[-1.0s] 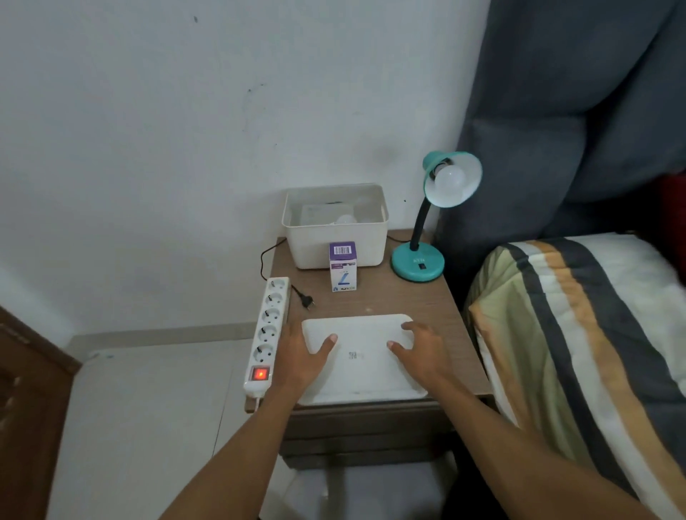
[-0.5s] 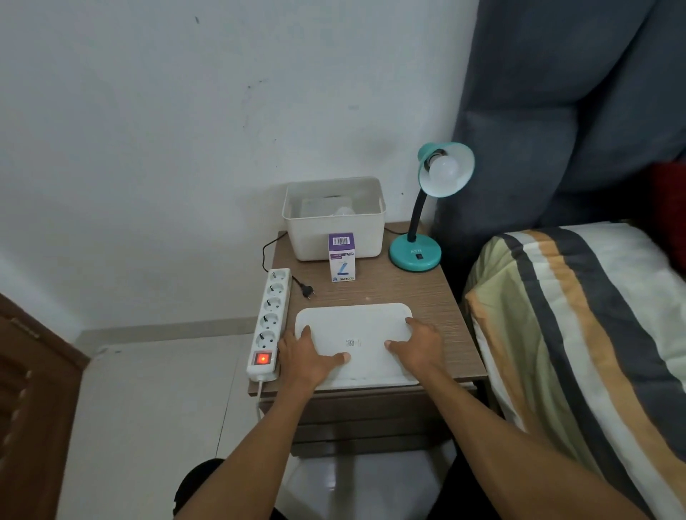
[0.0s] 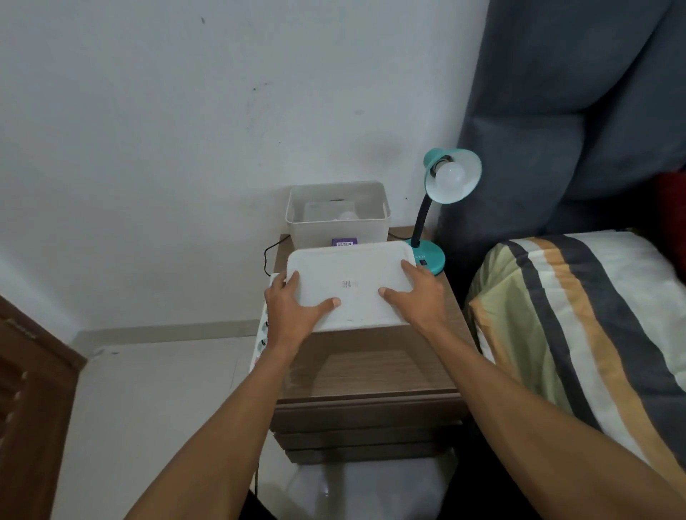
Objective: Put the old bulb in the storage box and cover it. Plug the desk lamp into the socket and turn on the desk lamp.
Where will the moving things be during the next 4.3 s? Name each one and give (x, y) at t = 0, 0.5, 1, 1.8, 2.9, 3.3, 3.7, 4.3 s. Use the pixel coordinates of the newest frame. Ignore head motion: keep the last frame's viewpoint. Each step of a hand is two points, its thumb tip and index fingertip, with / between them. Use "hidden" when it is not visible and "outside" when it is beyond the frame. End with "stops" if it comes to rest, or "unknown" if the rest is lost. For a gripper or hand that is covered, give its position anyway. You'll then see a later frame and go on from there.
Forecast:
white storage box lid: (352, 285) (338, 210) (337, 201) stops
black lamp plug with cord: (309, 295) (309, 295) (309, 295) (309, 295) (301, 289) (305, 286) (276, 282) (272, 291)
left hand: (338, 298)/(294, 275) (324, 216)/(294, 207) (326, 201)/(299, 200) (323, 205)/(299, 204) (296, 311)/(271, 283) (296, 312)/(264, 281) (295, 323)/(267, 281) (295, 324)/(265, 283)
right hand: (382, 288)/(407, 263) (364, 210)/(389, 194) (361, 198)/(382, 187) (360, 201)/(377, 196) (300, 294)/(305, 295) (303, 288)/(308, 291) (274, 277)/(275, 271) (273, 290)/(274, 286)

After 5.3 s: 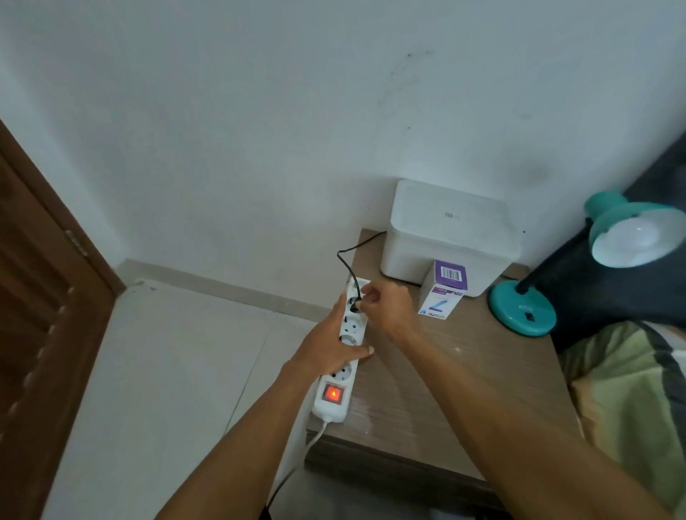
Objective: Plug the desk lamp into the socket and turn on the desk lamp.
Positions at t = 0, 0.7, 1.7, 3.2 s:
left hand: (373, 349)/(348, 288) (449, 379)/(440, 331) (522, 332)/(510, 302) (517, 328)/(507, 304)
right hand: (360, 303)/(363, 295) (474, 365)/(471, 355) (529, 336)/(538, 314) (529, 336)/(534, 316)

